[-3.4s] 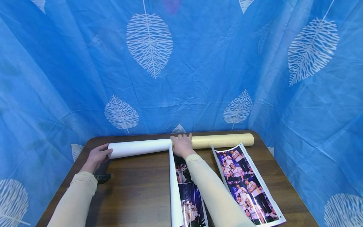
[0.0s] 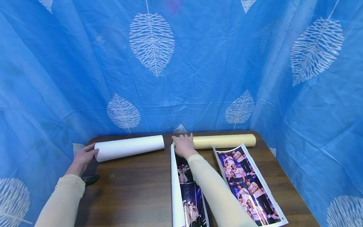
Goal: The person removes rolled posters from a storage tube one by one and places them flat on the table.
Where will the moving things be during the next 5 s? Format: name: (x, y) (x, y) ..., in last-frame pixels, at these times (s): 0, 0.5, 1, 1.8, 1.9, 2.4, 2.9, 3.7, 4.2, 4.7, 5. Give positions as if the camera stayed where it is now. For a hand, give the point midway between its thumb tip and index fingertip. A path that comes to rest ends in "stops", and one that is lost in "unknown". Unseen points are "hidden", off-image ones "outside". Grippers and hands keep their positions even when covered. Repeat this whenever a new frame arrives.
glossy group photo poster with white back: (130, 147) (128, 145) (128, 143) (136, 127) (140, 126) (157, 128) (159, 128) (157, 130) (150, 145) (147, 153) (145, 158)
left hand: (95, 147) (92, 144) (93, 140) (98, 118) (102, 116) (117, 115) (124, 113) (134, 131) (125, 141) (121, 147) (119, 150)
right hand: (174, 142) (174, 141) (174, 138) (169, 130) (167, 130) (173, 127) (179, 119) (181, 120) (174, 132) (167, 144) (165, 144)

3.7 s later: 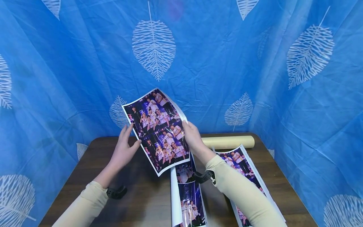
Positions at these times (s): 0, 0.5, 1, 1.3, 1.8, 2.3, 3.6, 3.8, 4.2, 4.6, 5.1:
glossy group photo poster with white back: (158, 131) (152, 145) (149, 153) (147, 157) (139, 164) (133, 181) (133, 186) stops
left hand: (136, 131) (128, 141) (124, 148) (122, 150) (118, 156) (117, 171) (119, 177) stops
right hand: (182, 122) (174, 133) (168, 145) (166, 145) (160, 152) (153, 170) (158, 181) (156, 176) unknown

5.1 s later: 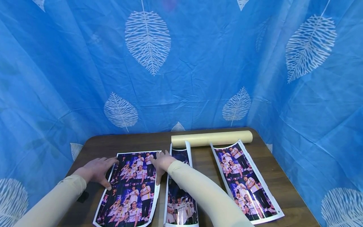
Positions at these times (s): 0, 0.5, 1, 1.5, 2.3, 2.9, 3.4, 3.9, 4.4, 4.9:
left hand: (116, 176) (116, 177) (116, 179) (114, 187) (111, 200) stops

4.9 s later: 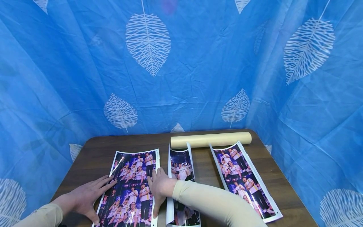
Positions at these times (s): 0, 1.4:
left hand: (110, 200) (116, 185)
right hand: (151, 197) (149, 189)

